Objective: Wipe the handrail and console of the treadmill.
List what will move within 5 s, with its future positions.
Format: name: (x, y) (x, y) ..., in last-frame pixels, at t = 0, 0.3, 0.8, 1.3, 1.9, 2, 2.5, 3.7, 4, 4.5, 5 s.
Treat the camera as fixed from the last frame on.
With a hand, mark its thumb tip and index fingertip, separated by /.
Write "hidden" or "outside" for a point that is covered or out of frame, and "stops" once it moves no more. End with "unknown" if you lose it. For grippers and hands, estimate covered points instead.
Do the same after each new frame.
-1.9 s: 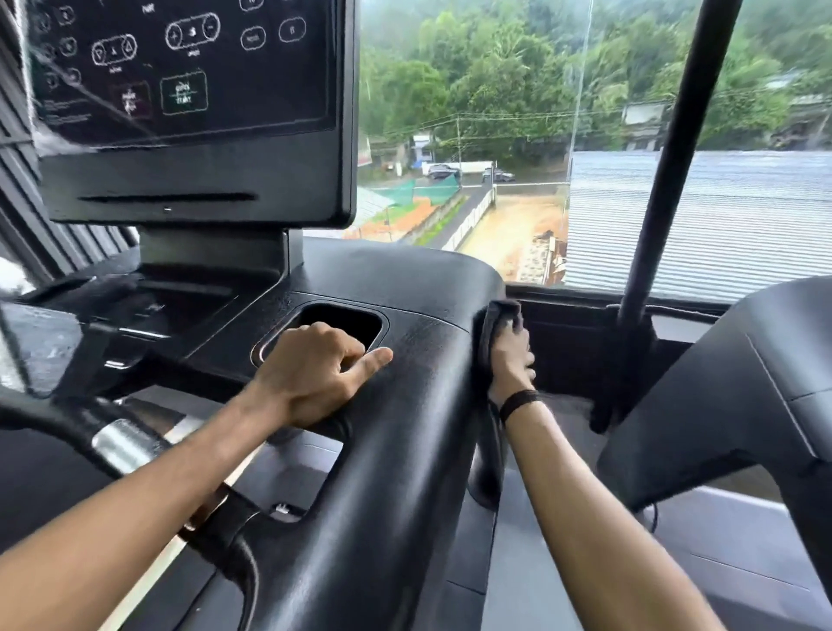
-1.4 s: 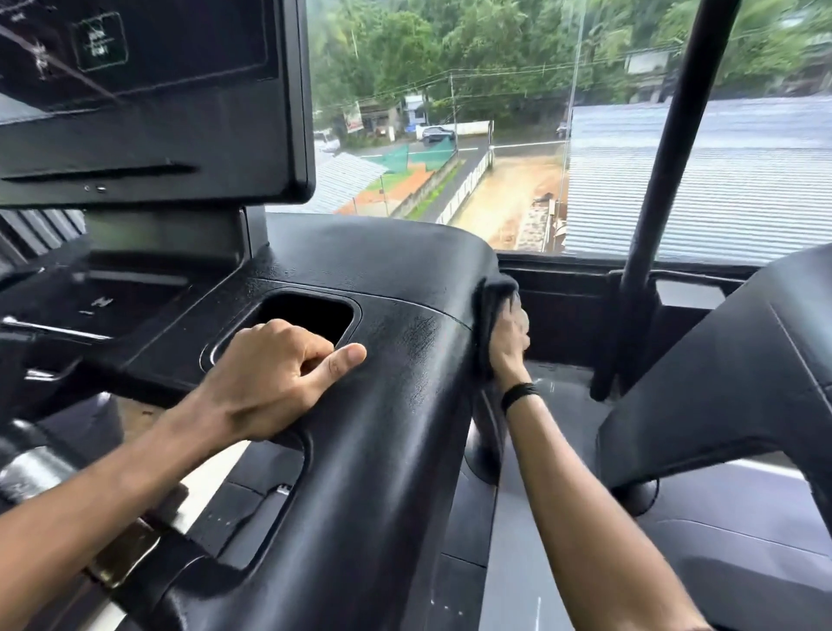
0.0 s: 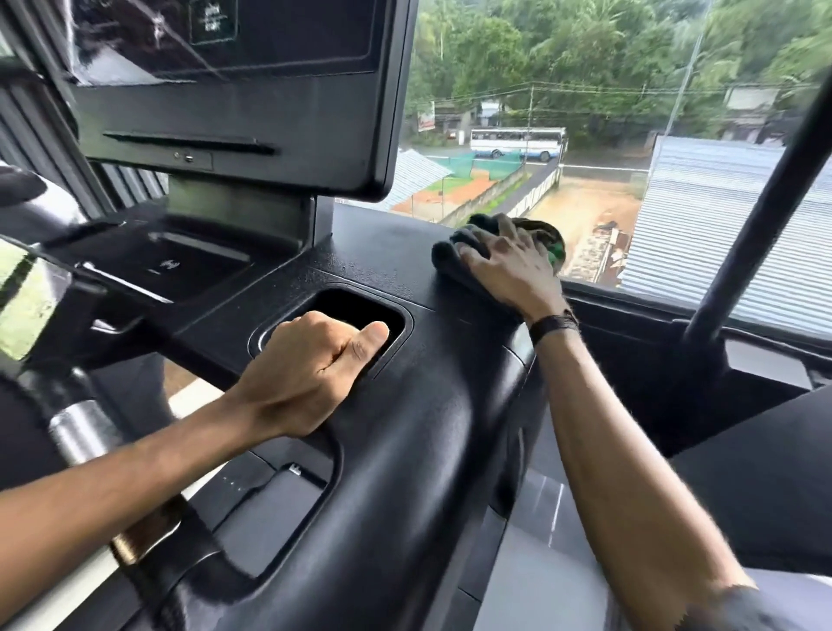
dark grey and green cleaning cloth: (494, 254) (491, 281) (416, 289) (393, 260) (436, 273) (414, 253) (272, 289) (277, 405) (266, 401) (250, 394) (260, 406)
left hand: (382, 321)/(324, 368) (358, 297)/(307, 357) (359, 304)/(311, 360) (354, 303)/(306, 359) (350, 296)/(304, 350) (345, 291)/(303, 349) (13, 199)/(93, 314) (146, 301)/(143, 369) (150, 297)/(147, 369) (140, 291)/(140, 366) (137, 292)/(140, 369)
right hand: (457, 246)/(457, 227) (453, 272)/(449, 241) (380, 296)/(369, 256) (358, 276)/(355, 239) (385, 269)/(398, 234) (365, 255)/(387, 228) (204, 326)/(227, 279) (257, 431)/(259, 310) (210, 424)/(272, 367) (210, 408)/(263, 353) (186, 407)/(281, 380)

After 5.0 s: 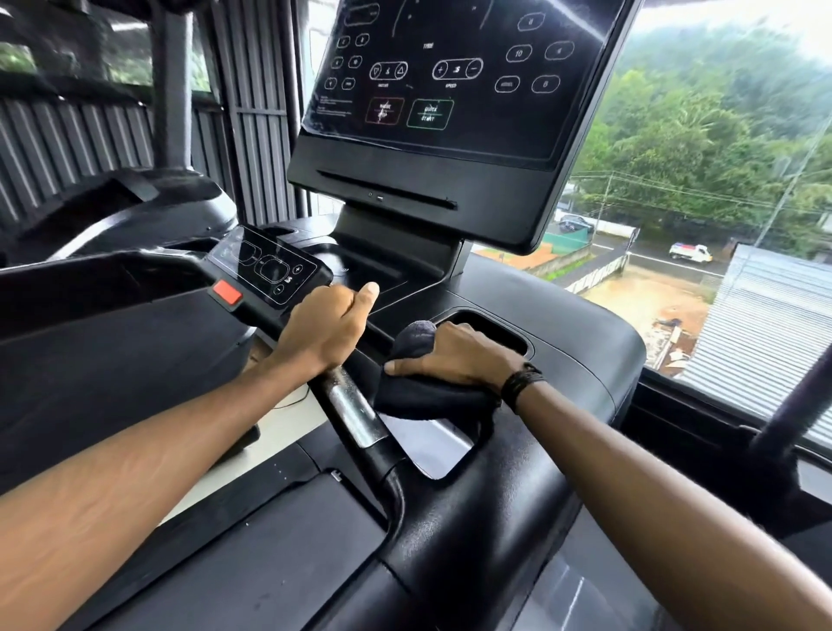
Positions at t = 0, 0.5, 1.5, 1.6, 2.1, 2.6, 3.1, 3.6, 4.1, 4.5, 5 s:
dark grey and green cleaning cloth: (422, 380) (441, 341) (307, 367) (290, 351) (325, 387) (355, 428) (353, 431) (299, 345) (337, 408) (363, 455) outside
left hand: (373, 282)/(344, 335) (360, 273)/(349, 312) (254, 374)/(222, 414) (237, 386)/(199, 426) (220, 418)/(168, 460) (259, 427)/(201, 470) (243, 401)/(204, 435) (234, 392)/(192, 423) (218, 439)/(174, 478) (248, 504)/(202, 534) outside
right hand: (381, 366)/(436, 367) (430, 287)/(455, 304) (300, 328)/(319, 318) (285, 337)/(315, 315) (277, 386)/(338, 361) (326, 451)/(377, 409) (292, 431)/(354, 400) (293, 362)/(318, 321) (293, 427)/(351, 389) (331, 464)/(380, 405) outside

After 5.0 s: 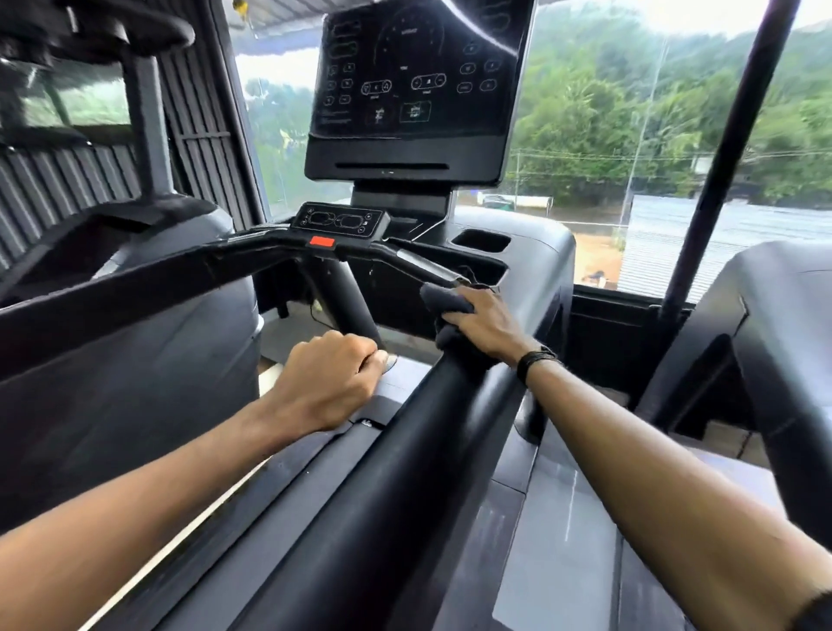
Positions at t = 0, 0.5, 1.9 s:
dark grey and green cleaning cloth: (450, 315) (369, 417) outside
left hand: (388, 344)/(355, 377) (235, 473)/(234, 524) outside
right hand: (446, 317)/(445, 317) (355, 410)/(368, 418) outside

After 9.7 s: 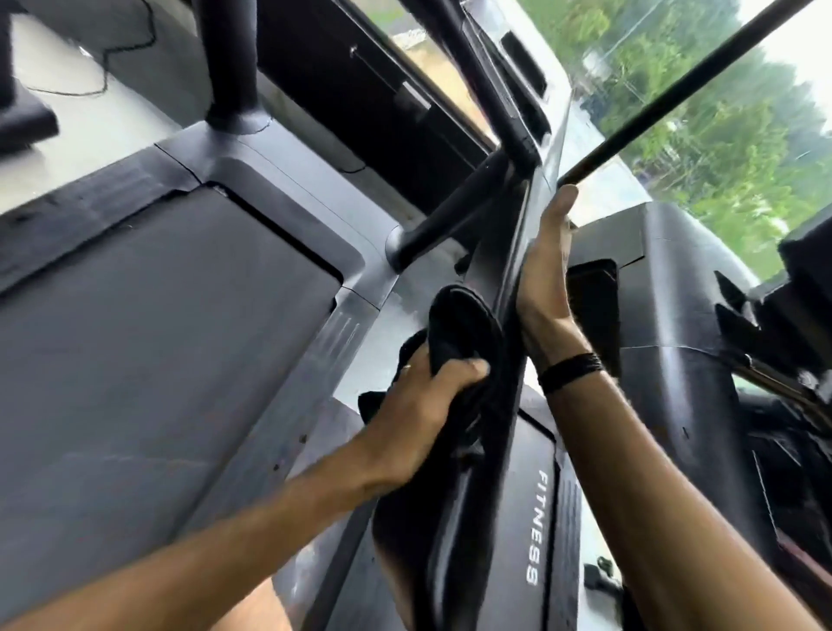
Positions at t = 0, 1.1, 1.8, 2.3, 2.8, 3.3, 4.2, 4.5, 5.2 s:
dark grey and green cleaning cloth: (452, 358) (509, 264) (484, 99) (437, 37) (450, 31) (465, 55) (501, 107) (527, 126) (550, 127)
left hand: (498, 364)/(496, 371) (501, 239)/(568, 245) (470, 11)/outside outside outside outside outside (429, 5)/outside outside
right hand: (567, 189)/(537, 193) (589, 229)/(511, 251) (523, 66)/(553, 68) (412, 64)/(465, 21) (413, 20)/(437, 23) (431, 27)/(457, 44) (473, 94)/(495, 102) (493, 142)/(510, 105) (543, 82)/(563, 123)

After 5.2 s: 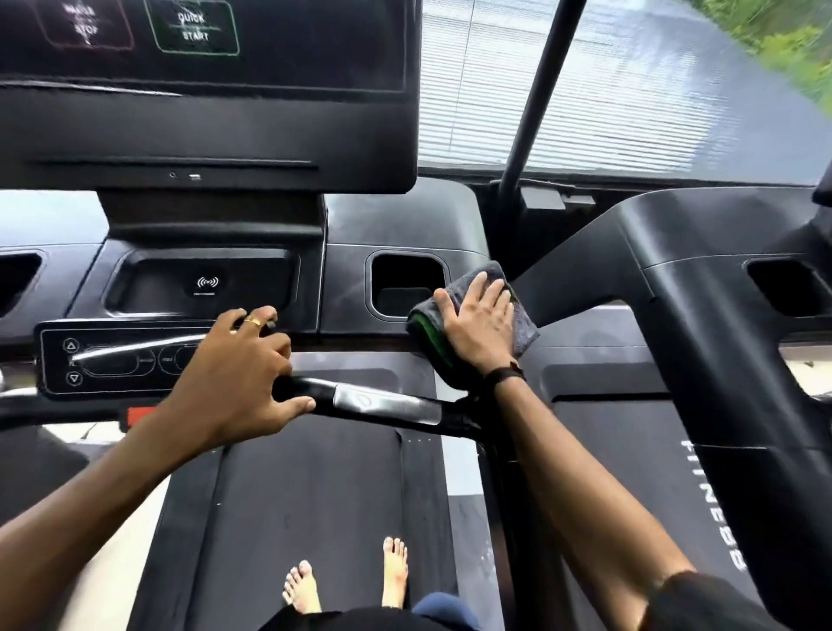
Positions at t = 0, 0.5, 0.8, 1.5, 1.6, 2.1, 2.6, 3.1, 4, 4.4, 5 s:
dark grey and green cleaning cloth: (473, 325) (455, 269) (455, 242) (377, 241) (395, 257) (362, 301) (410, 330) (397, 328) (291, 259) (220, 256) (191, 260)
left hand: (314, 399)/(276, 387) (277, 313)/(259, 331) (277, 295)/(255, 330) (257, 301)/(228, 335) (256, 301)/(231, 334) (254, 300)/(228, 335) (259, 301)/(245, 336) (258, 298)/(239, 334) outside/(5, 275) (32, 252)/(42, 243) (71, 269)/(68, 249)
right hand: (437, 305)/(482, 292) (416, 279)/(438, 246) (458, 215)/(490, 234) (351, 237)/(363, 225) (370, 242)/(382, 221) (322, 325)/(329, 276) (364, 314)/(389, 315) (366, 280)/(393, 312) (250, 280)/(266, 237) (142, 268)/(205, 229) (152, 297)/(161, 263)

